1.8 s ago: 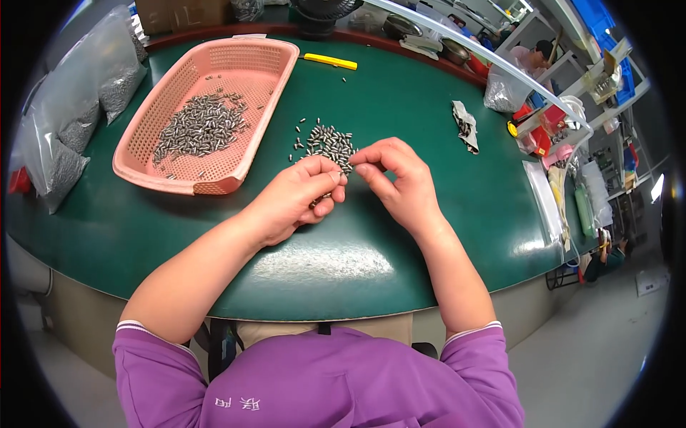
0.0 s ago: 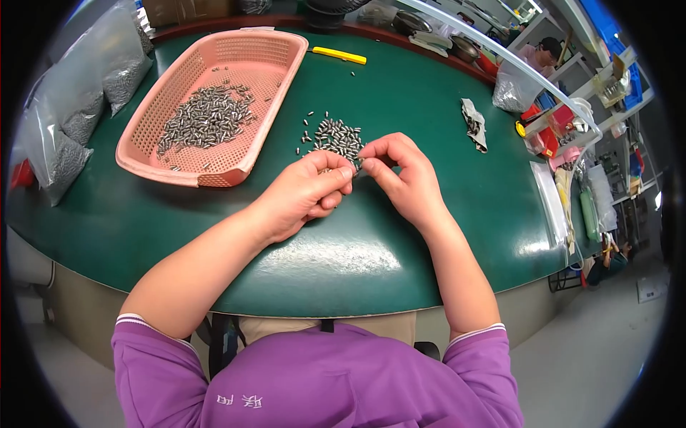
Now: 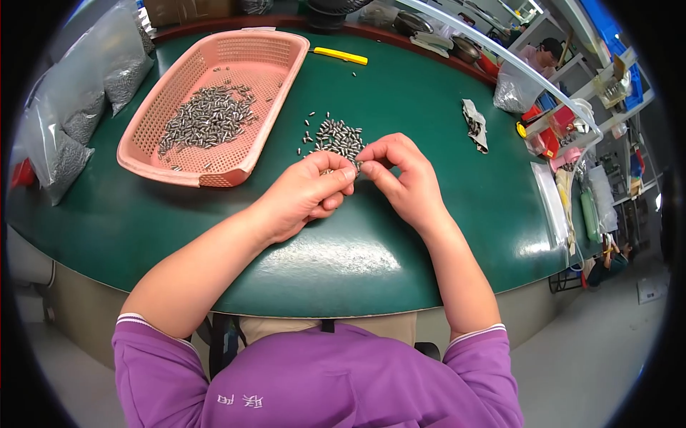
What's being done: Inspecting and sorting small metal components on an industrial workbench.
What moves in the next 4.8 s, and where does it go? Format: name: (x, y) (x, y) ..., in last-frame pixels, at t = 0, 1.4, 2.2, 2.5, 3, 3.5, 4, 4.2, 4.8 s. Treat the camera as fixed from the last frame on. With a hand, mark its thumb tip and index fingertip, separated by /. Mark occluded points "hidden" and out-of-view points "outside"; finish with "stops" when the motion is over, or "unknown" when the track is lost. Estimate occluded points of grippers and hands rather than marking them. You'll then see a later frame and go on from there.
handful of small metal pins: (326, 174) (327, 181) (326, 176) (326, 174) (328, 196) (324, 193) (327, 175) (330, 177) (332, 197)
left hand: (350, 171)/(351, 172) (331, 157)/(349, 169) (353, 179)/(347, 172) (347, 174)/(349, 171) (347, 166)/(348, 173) (338, 176)/(345, 170) (349, 174)/(349, 172) (353, 174)/(353, 176) (346, 165)/(353, 181)
right hand: (366, 167)/(366, 157) (372, 156)/(377, 152) (357, 176)/(352, 166) (356, 175)/(350, 165) (360, 169)/(357, 162) (380, 159)/(376, 150) (364, 163)/(362, 158) (363, 165)/(358, 159) (360, 169)/(358, 158)

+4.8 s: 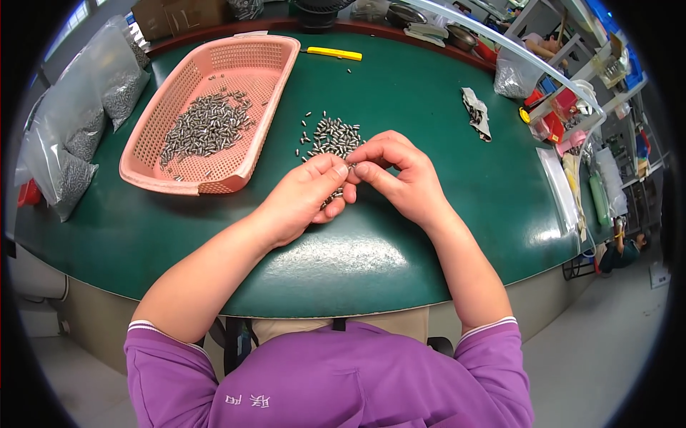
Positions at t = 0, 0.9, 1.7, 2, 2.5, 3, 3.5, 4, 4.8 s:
left hand: (344, 164)/(352, 180) (346, 165)/(356, 188) (336, 160)/(344, 163) (348, 169)/(349, 173) (339, 165)/(350, 177) (335, 160)/(345, 168) (348, 170)/(350, 176) (334, 159)/(346, 173) (338, 163)/(347, 167)
right hand: (358, 167)/(356, 156) (370, 149)/(367, 152) (372, 166)/(370, 159) (364, 169)/(365, 161) (367, 164)/(363, 157) (366, 179)/(366, 172) (363, 164)/(358, 158) (370, 170)/(366, 161) (355, 167)/(355, 157)

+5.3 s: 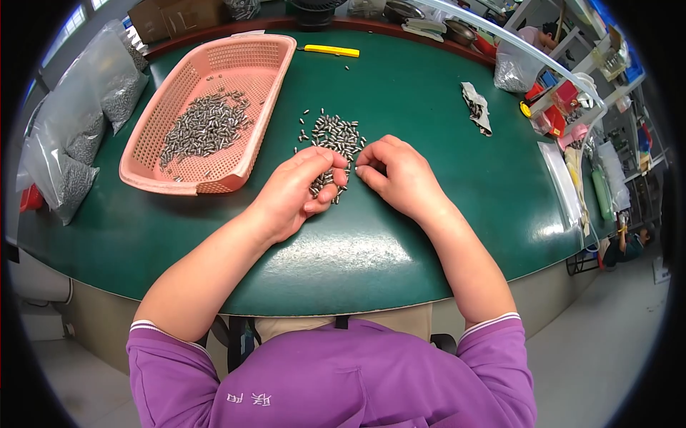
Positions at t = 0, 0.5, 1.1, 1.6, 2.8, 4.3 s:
left hand: (331, 155)/(341, 162) (342, 163)/(346, 169) (332, 157)/(345, 168) (342, 168)/(346, 168) (340, 163)/(347, 167) (332, 157)/(345, 169)
right hand: (363, 171)/(365, 164) (357, 165)/(355, 156) (364, 173)/(362, 166) (360, 162)/(359, 159) (360, 158)/(360, 152) (352, 180)/(352, 169)

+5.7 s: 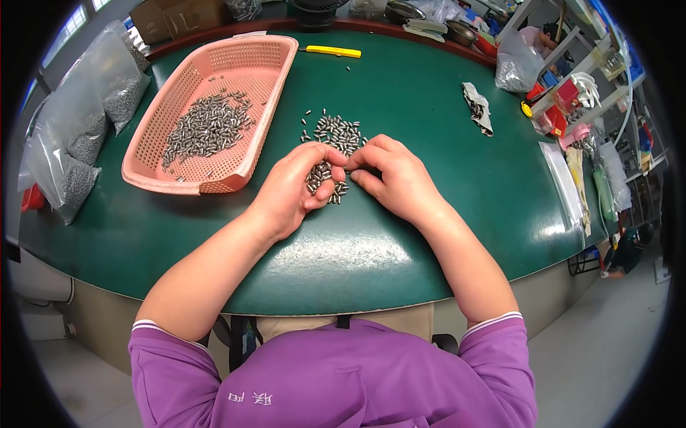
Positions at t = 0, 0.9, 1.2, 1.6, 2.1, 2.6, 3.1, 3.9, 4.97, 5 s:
left hand: (323, 150)/(339, 159) (338, 158)/(344, 167) (324, 148)/(339, 159) (335, 158)/(339, 159) (339, 158)/(345, 167) (328, 151)/(338, 161) (342, 162)/(345, 166) (330, 152)/(338, 161) stops
right hand: (359, 175)/(357, 168) (361, 159)/(358, 149) (357, 172)/(352, 163) (356, 166)/(356, 158) (360, 157)/(357, 149) (362, 171)/(360, 163) (358, 164)/(358, 156) (358, 171)/(361, 164) (375, 158)/(370, 145) (374, 159)/(369, 146)

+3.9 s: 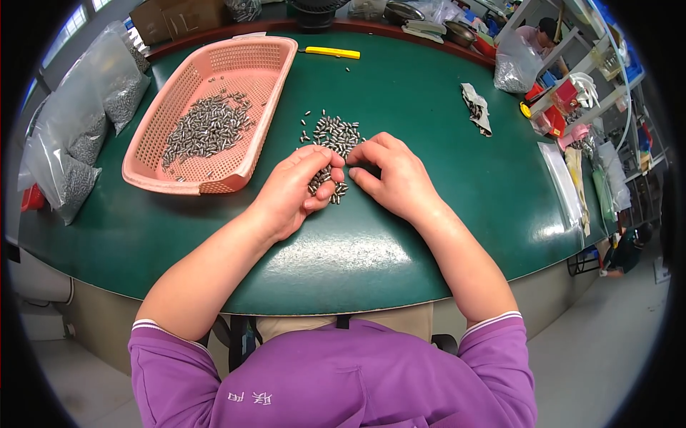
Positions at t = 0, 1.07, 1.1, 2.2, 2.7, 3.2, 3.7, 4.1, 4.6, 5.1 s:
left hand: (329, 152)/(337, 162) (329, 153)/(343, 166) (329, 153)/(342, 166) (346, 168)/(347, 170) (334, 155)/(344, 170) (345, 169)/(347, 164) (334, 156)/(343, 165) (338, 161)/(343, 162) (344, 164)/(346, 165) (333, 155)/(345, 165)
right hand: (357, 172)/(360, 164) (374, 158)/(369, 145) (373, 159)/(368, 147) (356, 171)/(355, 156) (366, 164)/(365, 156) (353, 163)/(351, 160) (367, 160)/(361, 148) (363, 161)/(364, 155) (361, 150)/(355, 147) (375, 151)/(371, 140)

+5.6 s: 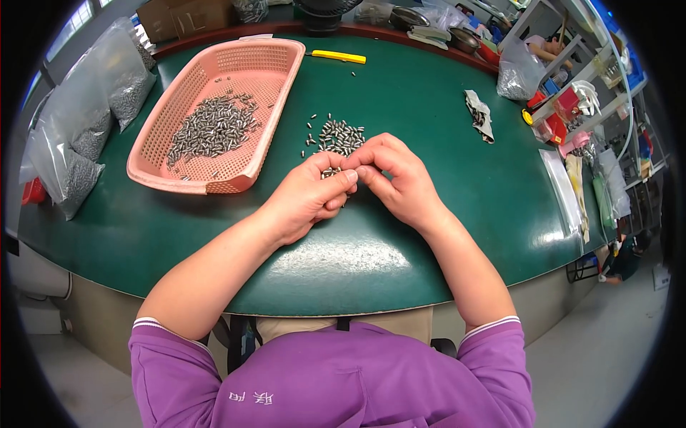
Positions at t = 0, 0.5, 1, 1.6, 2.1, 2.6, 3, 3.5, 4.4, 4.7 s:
handful of small metal pins: (330, 173) (330, 183) (328, 172) (328, 184) (325, 190) (331, 189) (330, 183) (328, 170) (322, 178) (322, 178)
left hand: (350, 171)/(352, 169) (334, 157)/(349, 168) (348, 167)/(349, 166) (337, 157)/(346, 171) (346, 165)/(348, 167) (344, 161)/(351, 169) (336, 156)/(351, 165) (349, 165)/(351, 166) (327, 148)/(337, 157) (327, 148)/(338, 158)

